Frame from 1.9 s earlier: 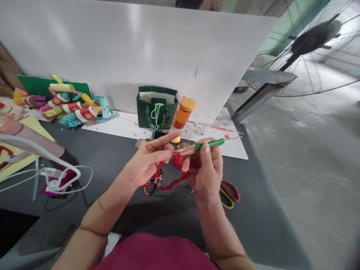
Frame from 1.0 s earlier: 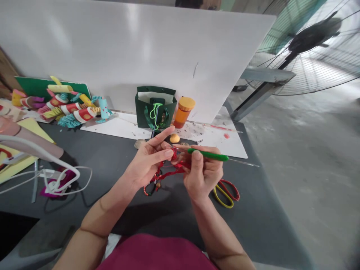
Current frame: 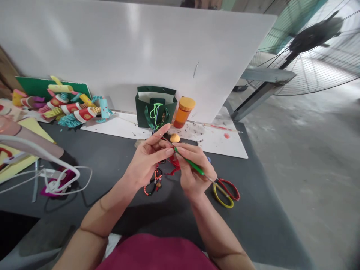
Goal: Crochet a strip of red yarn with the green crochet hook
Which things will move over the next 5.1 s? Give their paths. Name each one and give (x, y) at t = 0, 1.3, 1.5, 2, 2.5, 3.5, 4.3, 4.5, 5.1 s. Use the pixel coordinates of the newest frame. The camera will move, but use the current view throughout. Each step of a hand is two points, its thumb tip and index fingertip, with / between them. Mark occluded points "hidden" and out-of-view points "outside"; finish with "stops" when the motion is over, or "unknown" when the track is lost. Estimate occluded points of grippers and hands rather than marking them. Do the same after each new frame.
green crochet hook: (188, 161) (198, 145) (195, 143) (196, 143) (187, 149) (193, 148) (190, 152) (190, 149) (201, 143)
left hand: (176, 149)/(171, 126) (175, 154)/(175, 132) (173, 151)/(171, 127) (172, 155)/(166, 118) (176, 155)/(167, 120) (179, 158)/(170, 123) (177, 150)/(165, 121) (175, 152)/(173, 127) (175, 153)/(169, 122)
right hand: (175, 155)/(176, 152) (191, 142)/(185, 144) (191, 140)/(184, 142) (188, 141)/(184, 144) (175, 147)/(173, 147) (178, 147)/(178, 145) (177, 148)/(178, 146) (181, 148)/(181, 146) (194, 140)/(190, 144)

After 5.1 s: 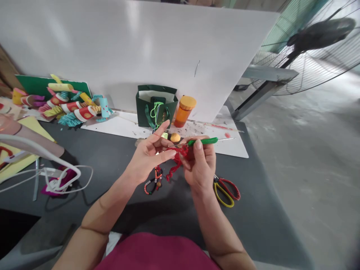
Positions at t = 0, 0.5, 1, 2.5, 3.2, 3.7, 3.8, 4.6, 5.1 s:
green crochet hook: (202, 142) (202, 142) (208, 140) (209, 141) (210, 144) (211, 151) (211, 151) (197, 166) (200, 161)
left hand: (176, 152)/(170, 121) (175, 150)/(168, 120) (173, 150)/(169, 121) (174, 151)/(168, 121) (172, 150)/(166, 119) (171, 150)/(168, 119) (171, 150)/(168, 119) (170, 146)/(167, 123) (171, 147)/(163, 118)
right hand: (196, 139)/(191, 143) (193, 139)/(190, 142) (201, 138)/(197, 142) (200, 138)/(195, 142) (198, 143)/(194, 144) (195, 149)/(190, 147) (195, 150)/(190, 147) (181, 157)/(178, 152) (184, 155)/(185, 150)

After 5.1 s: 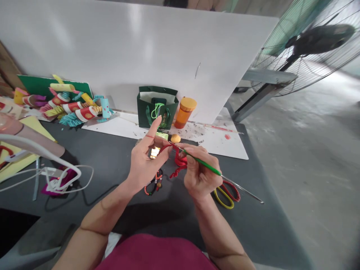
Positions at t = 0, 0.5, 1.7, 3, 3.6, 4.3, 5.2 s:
green crochet hook: (201, 162) (207, 158) (212, 159) (210, 157) (193, 161) (209, 143) (213, 152)
left hand: (172, 147)/(165, 118) (172, 146)/(165, 119) (172, 147)/(167, 120) (173, 147)/(168, 121) (177, 150)/(174, 125) (177, 153)/(176, 130) (176, 150)/(172, 124)
right hand: (185, 156)/(186, 151) (191, 154)/(190, 148) (197, 155)/(193, 151) (191, 154)/(191, 150) (179, 155)/(179, 152) (201, 140)/(195, 145) (199, 150)/(196, 148)

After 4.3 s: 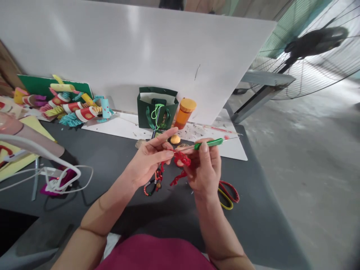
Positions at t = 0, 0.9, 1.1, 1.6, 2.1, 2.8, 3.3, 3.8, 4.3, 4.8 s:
green crochet hook: (208, 144) (212, 153) (214, 147) (196, 158) (210, 153) (198, 147) (198, 145) (205, 149) (197, 155) (199, 149)
left hand: (177, 154)/(176, 131) (176, 150)/(172, 125) (176, 151)/(174, 131) (178, 149)/(171, 126) (176, 151)/(174, 127) (179, 155)/(178, 131) (172, 151)/(175, 131) (179, 155)/(168, 118) (178, 151)/(171, 123) (176, 151)/(171, 124)
right hand: (201, 141)/(194, 145) (198, 150)/(195, 149) (204, 146)/(200, 145) (181, 154)/(182, 150) (196, 151)/(192, 149) (188, 144)/(185, 146) (187, 145)/(187, 145) (191, 148)/(192, 150) (181, 151)/(184, 151) (187, 147)/(188, 148)

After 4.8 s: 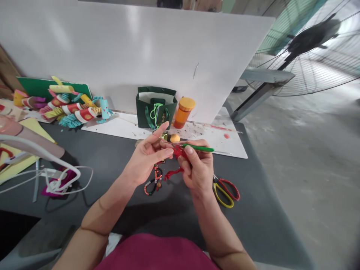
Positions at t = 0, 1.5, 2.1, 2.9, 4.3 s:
green crochet hook: (197, 148) (199, 148) (203, 154) (212, 146) (198, 157)
red yarn crochet strip: (178, 154) (179, 161) (180, 160) (179, 162) (177, 161)
left hand: (175, 150)/(170, 123) (177, 153)/(174, 126) (175, 151)/(169, 124) (175, 152)/(174, 129) (177, 149)/(173, 128)
right hand: (185, 146)/(187, 147) (189, 146)/(188, 147) (185, 150)/(186, 150) (202, 145)/(198, 144) (181, 153)/(182, 151)

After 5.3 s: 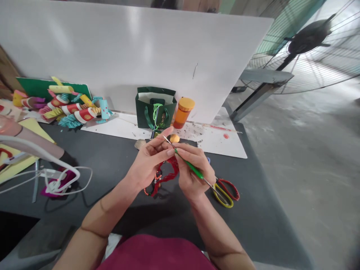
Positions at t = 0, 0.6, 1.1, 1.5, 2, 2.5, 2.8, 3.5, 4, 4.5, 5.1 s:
green crochet hook: (188, 164) (200, 141) (196, 152) (200, 148) (207, 140) (216, 144) (215, 160) (203, 167) (206, 146) (194, 160) (206, 144)
red yarn crochet strip: (174, 164) (163, 171) (175, 156) (181, 156) (183, 157) (184, 158) (185, 159) (176, 156) (181, 161) (176, 157) (179, 163)
left hand: (177, 149)/(173, 130) (177, 156)/(180, 139) (173, 146)/(169, 123) (179, 154)/(174, 126) (178, 158)/(178, 133) (178, 157)/(177, 133) (177, 154)/(175, 132) (176, 156)/(175, 131) (177, 158)/(177, 132) (176, 152)/(172, 127) (172, 158)/(177, 135)
right hand: (174, 157)/(176, 154) (195, 141)/(188, 145) (182, 149)/(180, 147) (190, 145)/(190, 146) (202, 139)/(196, 142) (204, 144)/(201, 147) (194, 156)/(192, 155) (183, 162)/(187, 157) (197, 145)/(192, 147) (180, 155)/(181, 153) (200, 143)/(193, 146)

